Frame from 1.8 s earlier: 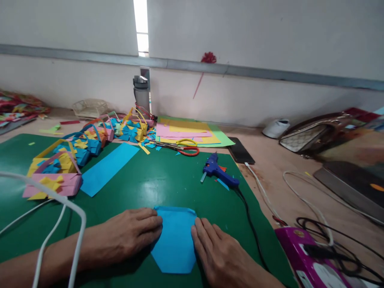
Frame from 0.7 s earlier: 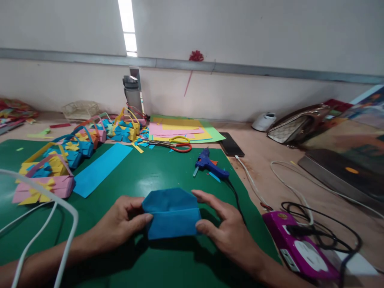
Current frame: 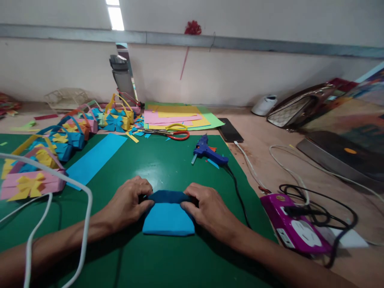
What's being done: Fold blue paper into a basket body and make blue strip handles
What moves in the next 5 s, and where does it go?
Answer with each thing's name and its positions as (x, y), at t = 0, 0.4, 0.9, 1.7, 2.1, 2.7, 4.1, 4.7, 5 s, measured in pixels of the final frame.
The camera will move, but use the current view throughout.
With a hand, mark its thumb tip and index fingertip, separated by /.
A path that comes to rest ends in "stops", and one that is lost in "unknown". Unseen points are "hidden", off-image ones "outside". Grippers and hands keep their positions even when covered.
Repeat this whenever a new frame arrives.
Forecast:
left hand: (154, 197)/(148, 203) (153, 197)/(157, 203) (150, 201)/(156, 210) (169, 267)/(170, 226) (174, 268)/(170, 225) (188, 284)/(175, 217) outside/(180, 218) (163, 278)/(158, 206) (155, 264)/(153, 204)
right hand: (185, 202)/(189, 208) (184, 198)/(180, 205) (181, 206)/(182, 216) (178, 214)/(174, 214) (180, 213)/(173, 211) (191, 216)/(190, 218) (198, 217)/(183, 203) (196, 213)/(181, 203) (196, 213)/(181, 202)

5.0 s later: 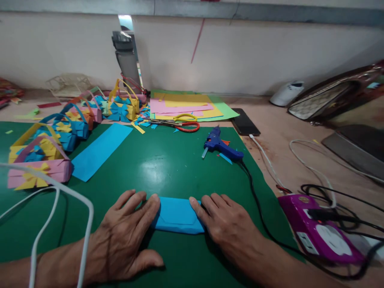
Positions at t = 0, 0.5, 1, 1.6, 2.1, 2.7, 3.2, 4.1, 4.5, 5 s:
folded blue paper basket body: (176, 215) (181, 216) (177, 214) (176, 217) (178, 220) (178, 215) (178, 216) (177, 216) (182, 222) (180, 219)
left hand: (165, 262)/(161, 200) outside/(180, 221) outside/(179, 220) (172, 239)/(178, 227) (192, 272)/(177, 230) outside/(177, 227) (189, 284)/(178, 228) (185, 281)/(178, 229) (188, 287)/(178, 229) (168, 241)/(175, 228)
right hand: (206, 211)/(190, 199) (198, 207)/(202, 211) (182, 211)/(189, 210) (163, 207)/(173, 205) (156, 203)/(165, 203) (186, 210)/(192, 206) (208, 213)/(213, 212) (176, 204)/(182, 205) (155, 195)/(162, 198) (205, 216)/(201, 212)

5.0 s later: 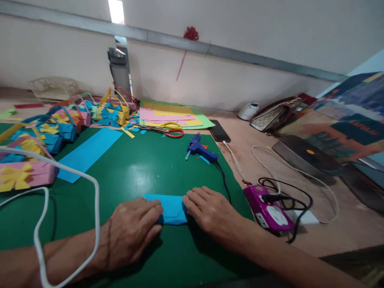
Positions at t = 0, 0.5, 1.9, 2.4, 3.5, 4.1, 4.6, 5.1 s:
folded blue paper basket body: (168, 209) (164, 209) (167, 198) (167, 194) (170, 197) (172, 194) (170, 193) (160, 177)
left hand: (158, 225)/(164, 216) (147, 180)/(150, 183) (158, 183)/(144, 193) (156, 186)/(145, 200) (155, 184)/(147, 209) (149, 175)/(155, 187) (147, 171)/(147, 185) (143, 167)/(138, 187)
right hand: (189, 205)/(186, 203) (184, 213)/(179, 207) (180, 184)/(182, 188) (178, 177)/(180, 190) (183, 175)/(191, 193) (183, 171)/(186, 186) (182, 173)/(185, 188) (179, 189)/(189, 161)

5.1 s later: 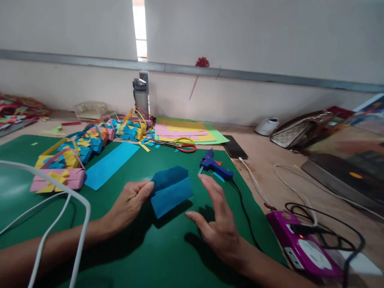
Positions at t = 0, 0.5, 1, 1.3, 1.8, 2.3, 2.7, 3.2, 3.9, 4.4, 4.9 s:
folded blue paper basket body: (171, 192) (177, 193) (170, 193) (171, 196) (171, 195) (168, 200) (167, 203) (169, 204) (172, 221) (171, 216) (174, 203)
left hand: (155, 181)/(150, 201) (166, 185)/(156, 203) (162, 179)/(163, 198) (160, 179)/(161, 196) (159, 178)/(152, 194) (168, 187)/(163, 200) (169, 189)/(165, 203) (169, 190)/(161, 204) (170, 213)/(162, 221) (166, 218)/(160, 216) (167, 200)/(162, 201)
right hand: (190, 206)/(199, 178) (189, 206)/(177, 194) (190, 209)/(177, 206) (190, 210)/(180, 212) (190, 206)/(179, 204) (182, 207)/(172, 204) (173, 212)/(170, 205) (191, 192)/(191, 180) (181, 205)/(185, 216) (180, 211)/(181, 209) (197, 186)/(188, 195)

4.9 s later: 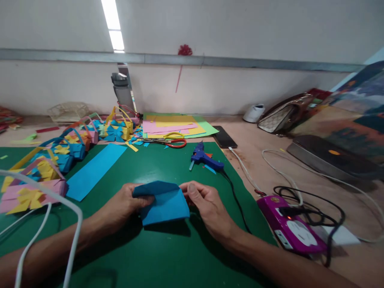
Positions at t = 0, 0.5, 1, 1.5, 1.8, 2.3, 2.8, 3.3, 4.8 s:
folded blue paper basket body: (164, 203) (159, 197) (156, 192) (164, 194) (170, 192) (170, 196) (170, 203) (173, 195) (166, 206)
left hand: (157, 201)/(152, 202) (155, 189)/(151, 194) (147, 173)/(146, 195) (150, 179)/(149, 168) (157, 199)/(166, 196) (162, 202)/(168, 200) (161, 203)/(165, 208) (168, 221)/(166, 217) (166, 226)/(164, 236)
right hand: (186, 182)/(178, 193) (182, 196)/(176, 205) (179, 202)/(183, 216) (184, 203)/(187, 211) (186, 201)/(189, 211) (186, 207)/(187, 217) (182, 224)/(167, 206) (182, 193)/(192, 212) (178, 217)/(164, 216)

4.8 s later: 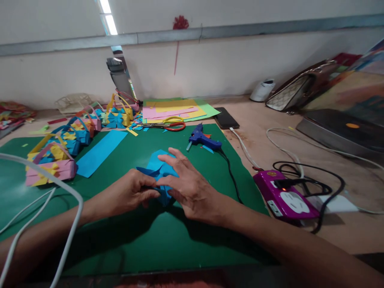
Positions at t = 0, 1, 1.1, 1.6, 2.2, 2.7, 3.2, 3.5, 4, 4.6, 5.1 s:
folded blue paper basket body: (161, 178) (159, 176) (159, 175) (152, 183) (151, 169) (155, 173) (162, 169) stops
left hand: (161, 194)/(160, 203) (148, 185)/(153, 191) (147, 185)/(149, 192) (143, 203)/(146, 209) (147, 193)/(153, 202) (158, 197)/(156, 194) (164, 195)/(161, 202) (162, 191)/(153, 201) (159, 190)/(150, 199) (159, 190)/(156, 199) (159, 188)/(151, 198)
right hand: (171, 186)/(158, 185) (168, 198)/(170, 199) (169, 195)/(170, 199) (168, 198)/(163, 197) (164, 190)/(158, 190) (160, 176)/(169, 181) (167, 169)/(175, 181) (168, 168)/(174, 182) (169, 170)/(175, 186) (169, 173)/(173, 190) (169, 174)/(173, 193)

